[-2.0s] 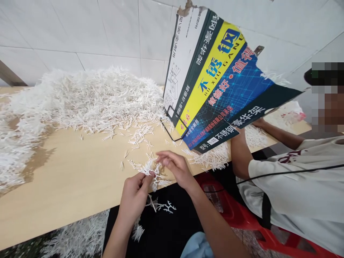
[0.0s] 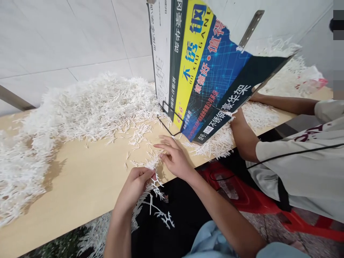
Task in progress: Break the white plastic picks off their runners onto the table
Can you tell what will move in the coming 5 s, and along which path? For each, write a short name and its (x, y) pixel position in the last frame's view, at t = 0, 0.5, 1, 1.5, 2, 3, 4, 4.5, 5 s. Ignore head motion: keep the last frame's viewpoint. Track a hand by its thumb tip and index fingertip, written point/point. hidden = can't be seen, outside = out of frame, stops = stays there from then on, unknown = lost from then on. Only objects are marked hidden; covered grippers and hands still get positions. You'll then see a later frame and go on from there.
white plastic branched runner with picks: (155, 188) (158, 186) (158, 186) (161, 190) (159, 188) (158, 187) (150, 192) (151, 191) (156, 188)
left hand: (155, 170)/(153, 182) (158, 167)/(157, 176) (159, 170)/(150, 184) (162, 177)/(154, 190) (158, 168)/(153, 183) (157, 169)/(151, 185) (142, 168)/(146, 169) (143, 169)/(145, 167) (143, 172)/(134, 156)
right hand: (160, 152)/(153, 146) (155, 160)/(155, 164) (162, 149)/(159, 145) (164, 145)/(164, 154) (152, 163)/(156, 167) (152, 159)/(154, 164) (160, 151)/(152, 145) (152, 167)/(151, 166) (157, 163)/(162, 171)

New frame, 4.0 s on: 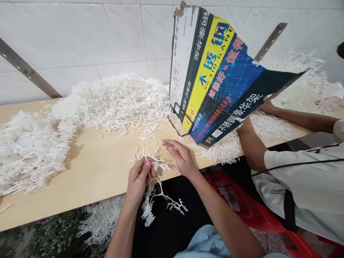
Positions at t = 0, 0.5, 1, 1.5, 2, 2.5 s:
white plastic branched runner with picks: (156, 183) (157, 183) (162, 180) (164, 186) (166, 183) (161, 186)
left hand: (151, 160)/(153, 163) (152, 161)/(153, 161) (152, 164)/(145, 148) (159, 166)/(155, 178) (162, 164)/(158, 175) (158, 159)/(158, 168)
right hand: (169, 147)/(162, 142) (160, 162)/(158, 161) (165, 158)/(168, 166) (173, 145)/(171, 149) (166, 147)/(167, 156) (160, 155)/(158, 149)

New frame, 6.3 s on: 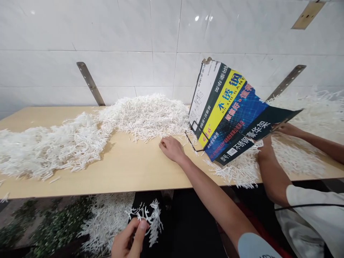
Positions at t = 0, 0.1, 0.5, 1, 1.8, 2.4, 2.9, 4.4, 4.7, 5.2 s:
white plastic branched runner with picks: hidden (154, 216) (163, 192) (173, 194) (159, 197) (189, 189) (183, 174) stops
right hand: (161, 144)/(160, 144) (160, 143)/(158, 138) (158, 166)/(153, 176) (177, 164)/(175, 174) (163, 185)/(160, 187) (178, 158)/(176, 174) (188, 152)/(183, 155) (174, 147)/(169, 147) (172, 151)/(175, 158) (178, 145)/(172, 141)

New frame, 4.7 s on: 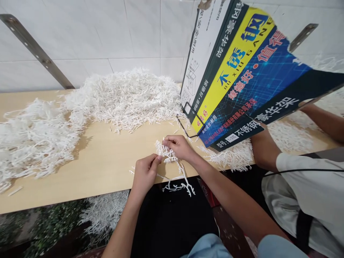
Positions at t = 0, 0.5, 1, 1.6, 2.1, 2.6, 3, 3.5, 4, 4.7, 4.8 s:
white plastic branched runner with picks: (173, 168) (173, 167) (176, 172) (175, 171) (176, 171) (174, 176) (175, 176) (174, 174) (175, 170) stops
left hand: (161, 156)/(160, 166) (161, 155)/(160, 165) (164, 157)/(162, 167) (163, 157)/(162, 167) (166, 161)/(159, 172) (163, 159)/(160, 170) (163, 161)/(162, 171) (163, 158)/(160, 170) (157, 153)/(157, 145) (156, 151)/(154, 146) (155, 150)/(147, 139)
right hand: (161, 141)/(166, 148) (168, 134)/(160, 130) (163, 139)/(165, 144) (166, 135)/(160, 131) (178, 125)/(177, 134) (162, 152)/(157, 143) (166, 135)/(166, 144) (171, 132)/(170, 128) (161, 148)/(163, 152) (165, 141)/(168, 146) (163, 143)/(165, 146)

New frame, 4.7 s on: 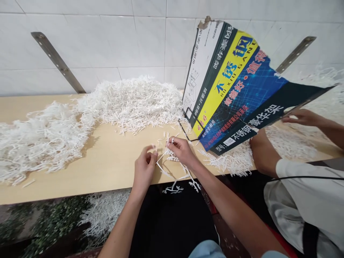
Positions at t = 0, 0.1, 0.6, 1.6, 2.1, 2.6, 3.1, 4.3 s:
left hand: (157, 152)/(155, 148) (156, 151)/(149, 140) (163, 154)/(165, 148) (166, 157)/(167, 164) (156, 152)/(159, 157) (163, 155)/(163, 158) (161, 154)/(160, 164) (158, 152)/(149, 141)
right hand: (166, 142)/(168, 148) (164, 144)/(166, 147) (161, 149)/(164, 148) (163, 145)/(165, 137) (159, 153)/(161, 153) (162, 148)/(165, 152) (163, 144)/(161, 141) (164, 149)/(162, 147)

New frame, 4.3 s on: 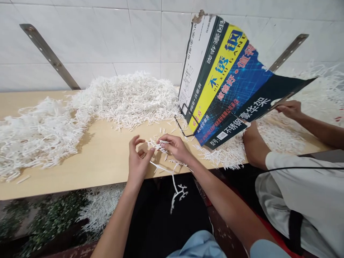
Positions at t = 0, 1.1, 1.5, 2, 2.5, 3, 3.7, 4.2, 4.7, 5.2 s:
white plastic branched runner with picks: (168, 168) (136, 227) (156, 164) (156, 167) (157, 167) (158, 166) (157, 165) (157, 163) (155, 164) (151, 177)
left hand: (154, 147)/(145, 137) (121, 174)/(121, 178) (144, 139)/(144, 144) (142, 138)/(145, 146) (146, 140)/(145, 147) (146, 141)/(145, 149) (144, 141)/(144, 147) (141, 140)/(143, 144) (143, 138)/(134, 147) (150, 142)/(150, 143)
right hand: (160, 144)/(158, 143) (148, 137)/(148, 139) (147, 132)/(148, 138) (144, 141)/(143, 140) (147, 139)/(147, 142) (147, 138)/(151, 143) (152, 126)/(155, 134) (152, 130)/(150, 128) (148, 135)/(149, 131) (146, 139)/(151, 136)

